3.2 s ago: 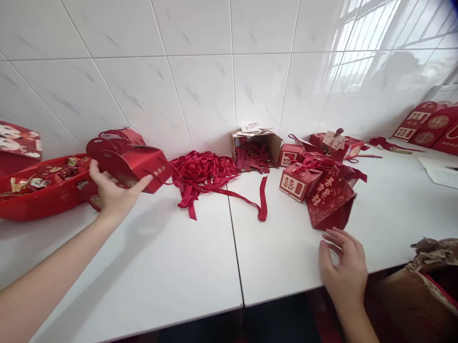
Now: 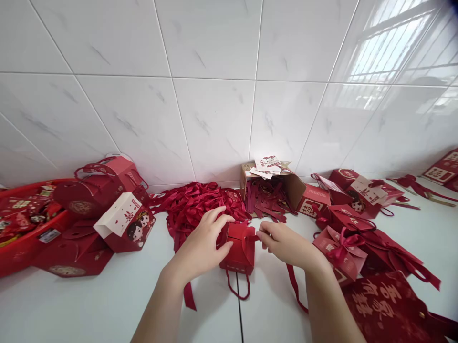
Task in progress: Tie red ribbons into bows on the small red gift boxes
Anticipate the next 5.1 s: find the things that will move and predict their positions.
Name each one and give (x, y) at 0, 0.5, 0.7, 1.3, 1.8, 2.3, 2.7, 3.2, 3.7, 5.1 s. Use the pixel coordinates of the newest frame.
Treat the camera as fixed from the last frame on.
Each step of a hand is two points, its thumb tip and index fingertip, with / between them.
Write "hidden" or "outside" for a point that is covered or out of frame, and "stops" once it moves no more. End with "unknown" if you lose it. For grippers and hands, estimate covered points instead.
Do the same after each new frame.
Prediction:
small red gift box with cord handle: (238, 248) (241, 254) (242, 253) (240, 256) (239, 258) stops
red satin ribbon: (292, 274) (295, 281) (293, 278) (292, 279) (271, 281) (290, 250) (272, 268) (258, 272) (258, 272) (259, 244)
left hand: (232, 242)/(238, 224) (243, 246)/(249, 245) (245, 245)/(249, 244) (245, 242)/(247, 245) (240, 225)/(242, 232) (229, 241)/(227, 235) (220, 232)/(225, 230) (225, 231)/(230, 226) (225, 231)/(226, 238) (211, 230)/(207, 227)
right hand: (259, 231)/(265, 245) (263, 232)/(268, 246) (263, 231)/(269, 245) (257, 237)/(264, 248) (252, 227)/(246, 225) (360, 227)/(353, 220) (261, 233)/(268, 244) (230, 234)/(233, 243) (228, 233)/(234, 241) (268, 245)/(281, 247)

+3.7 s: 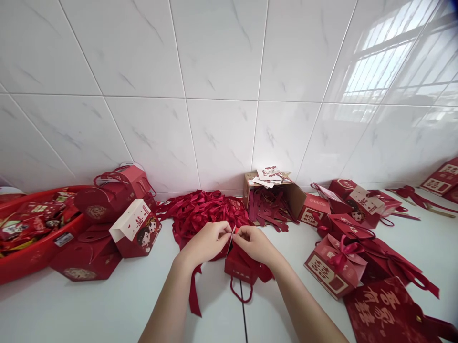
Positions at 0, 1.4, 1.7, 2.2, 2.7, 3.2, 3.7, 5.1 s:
small red gift box with cord handle: (243, 259) (243, 256) (243, 256) (243, 256) (243, 256) (249, 287) (245, 280) (243, 280)
red satin ribbon: (263, 272) (263, 246) (258, 244) (264, 238) (265, 228) (271, 251) (269, 253) (260, 263)
left hand: (231, 234)/(232, 241) (219, 233)/(214, 230) (212, 231)/(195, 242) (205, 217)/(206, 226) (198, 205)/(209, 206) (216, 223)/(211, 199) (206, 218)/(204, 215) (230, 217)/(233, 215)
right hand: (234, 237)/(240, 244) (271, 249)/(284, 251) (273, 242)/(298, 258) (288, 211)/(277, 220) (297, 207)/(282, 198) (291, 216)/(306, 186) (300, 218)/(296, 217) (264, 234)/(244, 233)

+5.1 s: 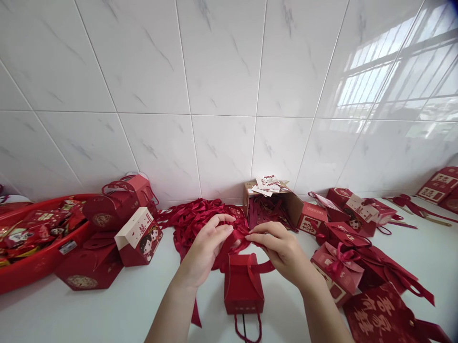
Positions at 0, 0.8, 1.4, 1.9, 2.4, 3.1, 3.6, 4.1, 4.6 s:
small red gift box with cord handle: (243, 283) (242, 294) (242, 294) outside outside outside outside outside outside
red satin ribbon: (259, 267) (252, 271) (240, 269) (244, 340) outside outside outside outside outside
left hand: (232, 223)/(234, 221) (168, 270)/(177, 256) (229, 269)/(221, 269) (228, 332)/(215, 333) outside outside outside outside outside
right hand: (263, 240)/(244, 238) (318, 261)/(319, 277) (249, 272)/(248, 283) (260, 341)/outside outside outside outside outside outside

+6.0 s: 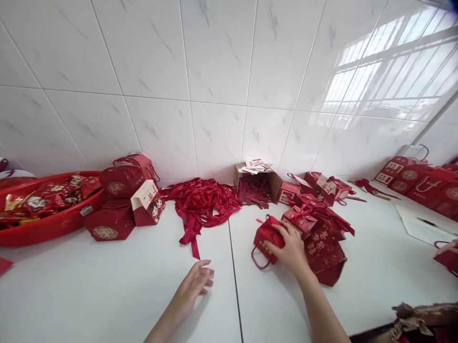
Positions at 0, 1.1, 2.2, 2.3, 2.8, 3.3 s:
small red gift box with cord handle: (270, 239) (301, 196) stops
red satin ribbon: (269, 226) (303, 186) stops
triangular red floral gift box: (325, 255) (327, 236) (324, 209) (326, 210) (325, 206) (328, 203)
left hand: (205, 266)/(212, 264) (218, 286)/(224, 276) (214, 286)/(220, 278) (213, 285)/(219, 278) (214, 287)/(220, 280) (198, 260)/(197, 246)
right hand: (268, 241)/(272, 227) (318, 242)/(356, 240) (295, 206)/(302, 202) (297, 205)/(302, 202) (316, 223)/(323, 217) (306, 221)/(314, 216)

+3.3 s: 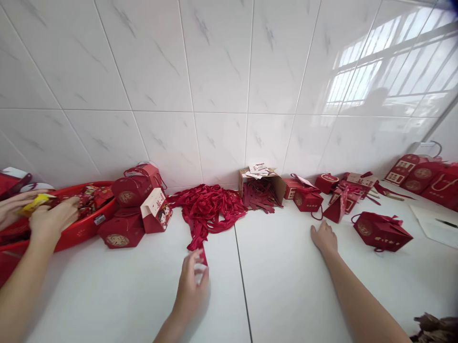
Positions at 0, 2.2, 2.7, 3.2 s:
red satin ribbon: hidden (241, 302) (244, 301) (195, 280)
right hand: (313, 225)/(322, 219) (324, 273)/(326, 267) (324, 274)/(332, 281) (308, 264)/(305, 267)

